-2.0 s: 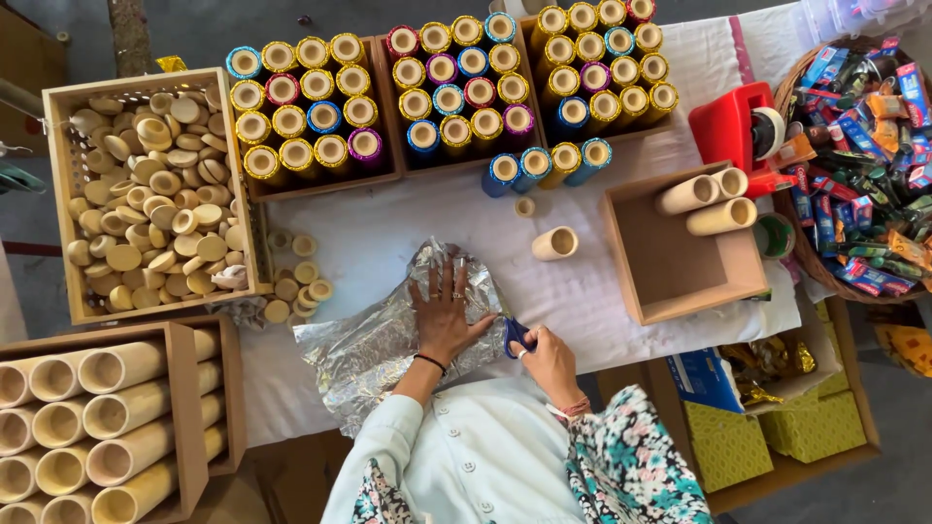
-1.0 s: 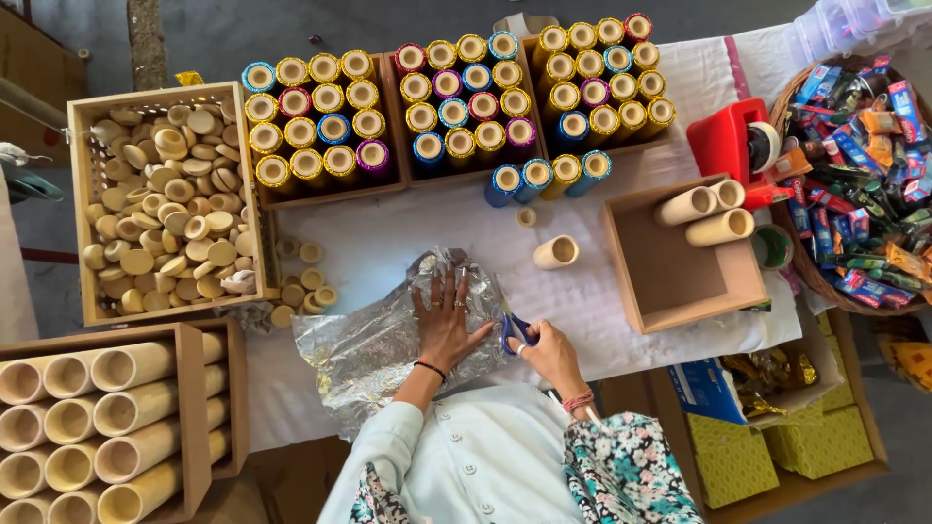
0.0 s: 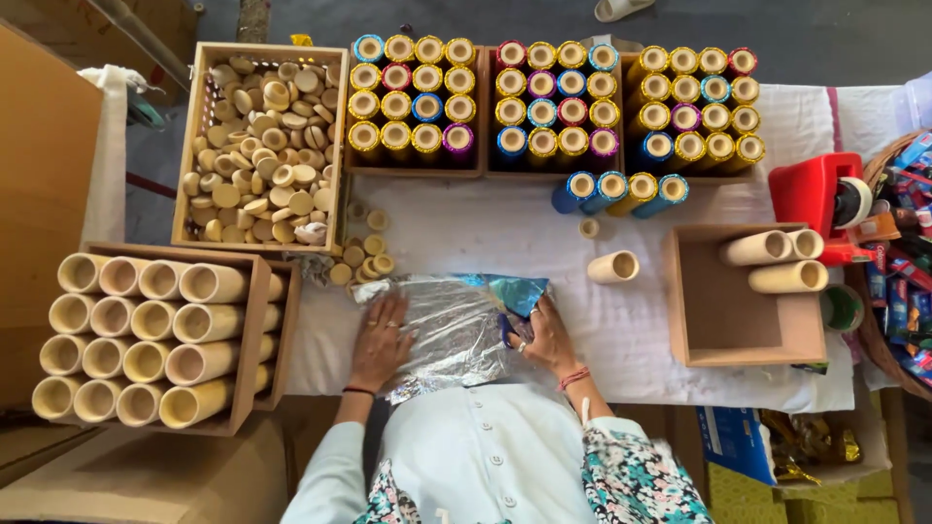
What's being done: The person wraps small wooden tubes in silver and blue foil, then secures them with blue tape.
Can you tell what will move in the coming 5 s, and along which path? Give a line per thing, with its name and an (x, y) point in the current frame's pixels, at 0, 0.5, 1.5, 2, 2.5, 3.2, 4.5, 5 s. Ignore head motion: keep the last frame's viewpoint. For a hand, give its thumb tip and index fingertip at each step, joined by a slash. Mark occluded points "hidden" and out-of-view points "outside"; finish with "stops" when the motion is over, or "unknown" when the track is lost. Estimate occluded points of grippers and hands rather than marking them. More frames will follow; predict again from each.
blue-handled scissors: (507, 326) (509, 312) (559, 393) (560, 399) (589, 391) (527, 290) (511, 322) (458, 386)
blue and silver foil sheet: (451, 329) (445, 329) (479, 300) (461, 301) (462, 296) (459, 300) (440, 316) (435, 330)
left hand: (413, 335)/(405, 298) (418, 346)/(400, 321) (508, 317)/(491, 249) (517, 304)/(523, 270) (522, 329)/(515, 277) (491, 357)/(473, 314) (424, 296)/(433, 285) (373, 306)/(391, 293)
right hand: (509, 336)/(522, 295) (510, 335)/(522, 305) (565, 406)/(563, 407) (572, 413)/(572, 423) (587, 399)/(578, 397) (520, 311)/(539, 291) (503, 331)/(511, 315) (481, 386)/(474, 365)

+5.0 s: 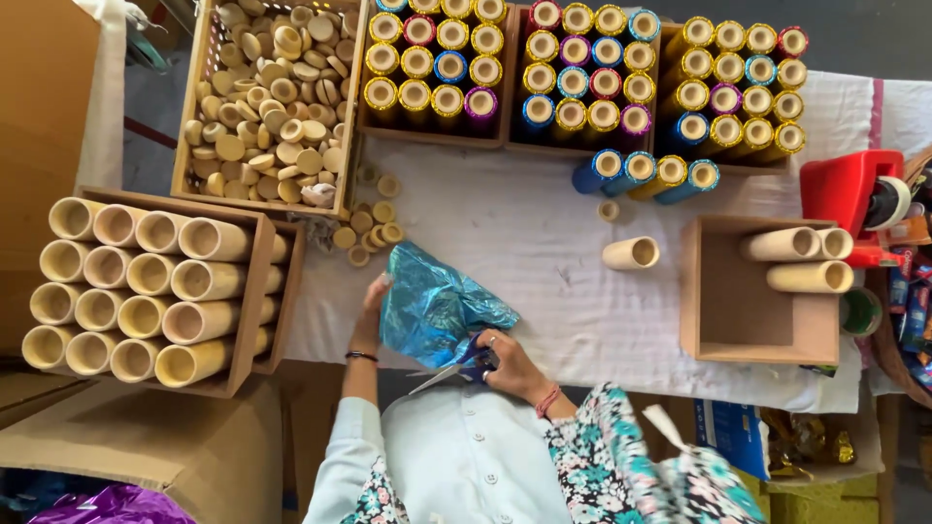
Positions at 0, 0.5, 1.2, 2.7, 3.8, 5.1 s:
blue-handled scissors: (462, 367) (461, 376) (469, 382) (465, 273) (517, 282) (520, 290)
left hand: (377, 281)/(396, 267) (397, 284)/(383, 278) (395, 283)/(377, 277) (464, 338)/(431, 288) stops
right hand: (484, 368)/(479, 347) (492, 373)/(481, 356) (485, 380)/(486, 364) (448, 272)/(452, 257) (506, 288)/(489, 293) (508, 308)/(524, 291)

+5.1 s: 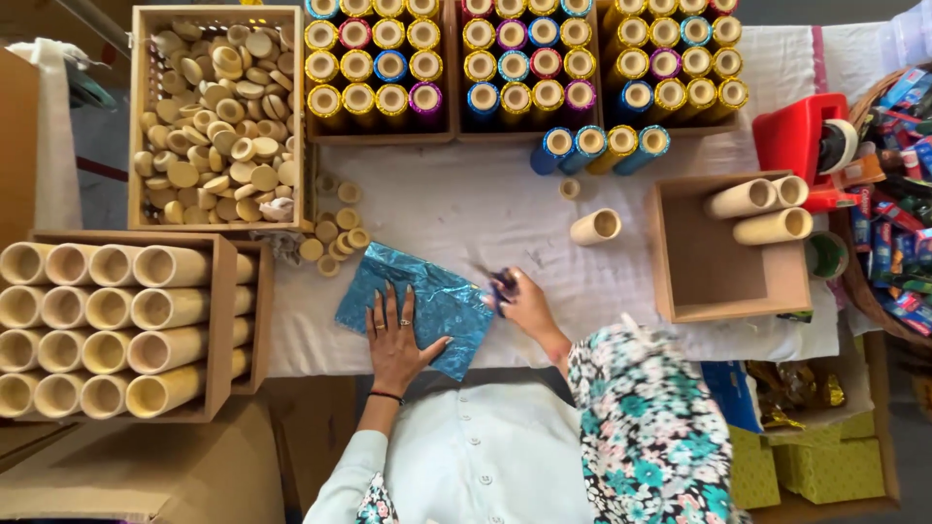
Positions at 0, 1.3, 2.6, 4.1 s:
blue-handled scissors: (495, 281) (576, 308) (565, 394) (565, 397)
blue and silver foil sheet: (418, 309) (477, 247) (554, 288) (555, 308)
left hand: (450, 338)/(408, 288) (484, 288)/(495, 278) (557, 332)/(557, 323) (557, 334)/(562, 325)
right hand: (485, 299)/(499, 281) (555, 326)/(545, 332) (558, 409)/(541, 421) (571, 415)/(543, 440)

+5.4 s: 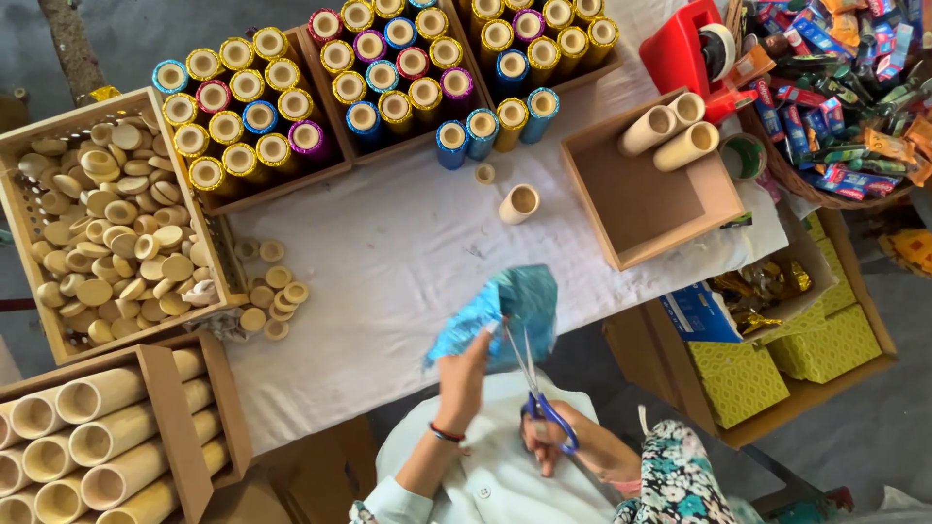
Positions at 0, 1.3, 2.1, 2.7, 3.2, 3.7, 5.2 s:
blue-handled scissors: (534, 399) (438, 280) (461, 354) (451, 370) (450, 370) (449, 369) (435, 336)
blue and silver foil sheet: (498, 316) (379, 341) (349, 325) (347, 324) (346, 324) (347, 326) (369, 323)
left hand: (491, 331)/(490, 316) (386, 384)/(366, 362) (407, 353)/(407, 347) (406, 352)/(406, 349) (406, 351)/(404, 345) (404, 353)/(402, 347) (425, 354)/(435, 362)
right hand: (534, 425)/(533, 439) (453, 284)/(448, 269) (464, 365)/(472, 388) (454, 383)/(471, 410) (454, 380)/(472, 408) (453, 381)/(470, 408) (439, 342)/(445, 376)

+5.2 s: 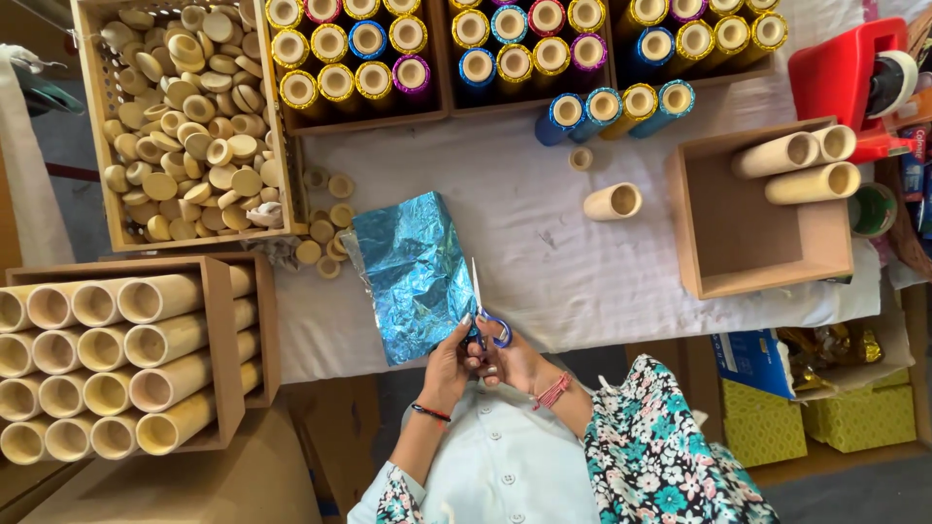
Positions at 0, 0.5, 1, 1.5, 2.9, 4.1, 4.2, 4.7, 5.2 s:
blue-handled scissors: (482, 311) (484, 313) (482, 315) (487, 304) (493, 292) (493, 279) (493, 279) (495, 271) (513, 259)
blue and silver foil sheet: (415, 275) (414, 276) (416, 276) (423, 276) (427, 273) (435, 289) (435, 288) (439, 291) (431, 288)
left hand: (463, 321)/(471, 331) (465, 321)/(473, 330) (464, 322)/(473, 325) (462, 326)/(471, 328) (462, 332)/(466, 328) (461, 351)/(465, 346) (462, 352)/(465, 345) (464, 354)/(466, 348) (456, 348)/(458, 343)
right hand: (485, 319)/(483, 354) (486, 318)/(488, 353) (488, 322)/(492, 354) (498, 305)/(490, 344) (499, 291)/(494, 330) (493, 280)/(491, 307) (494, 279)/(493, 309) (497, 271)/(498, 296) (498, 273)/(516, 292)

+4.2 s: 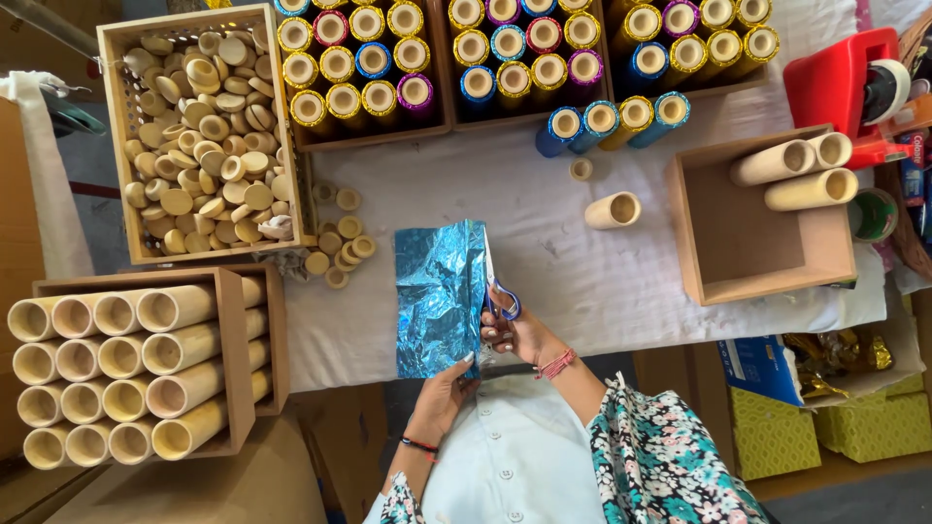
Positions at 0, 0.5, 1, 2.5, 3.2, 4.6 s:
blue-handled scissors: (494, 284) (495, 276) (514, 266) (636, 291) hidden (612, 322)
blue and silver foil sheet: (440, 298) (443, 301) (436, 298) (450, 301) (404, 304) (425, 268)
blue and silver foil piece: hidden hidden hidden (405, 293) (320, 467) (215, 404)
left hand: (466, 360)/(469, 354) (468, 362)/(470, 356) (460, 356)/(462, 352) (431, 304)/(414, 282) (337, 495)/(311, 471) (252, 385)/(235, 400)
right hand: (496, 287)/(496, 317) (499, 279)/(501, 303) (501, 282)/(519, 301) (633, 310)/(649, 304) (454, 347)/(428, 323) (444, 327)/(433, 315)

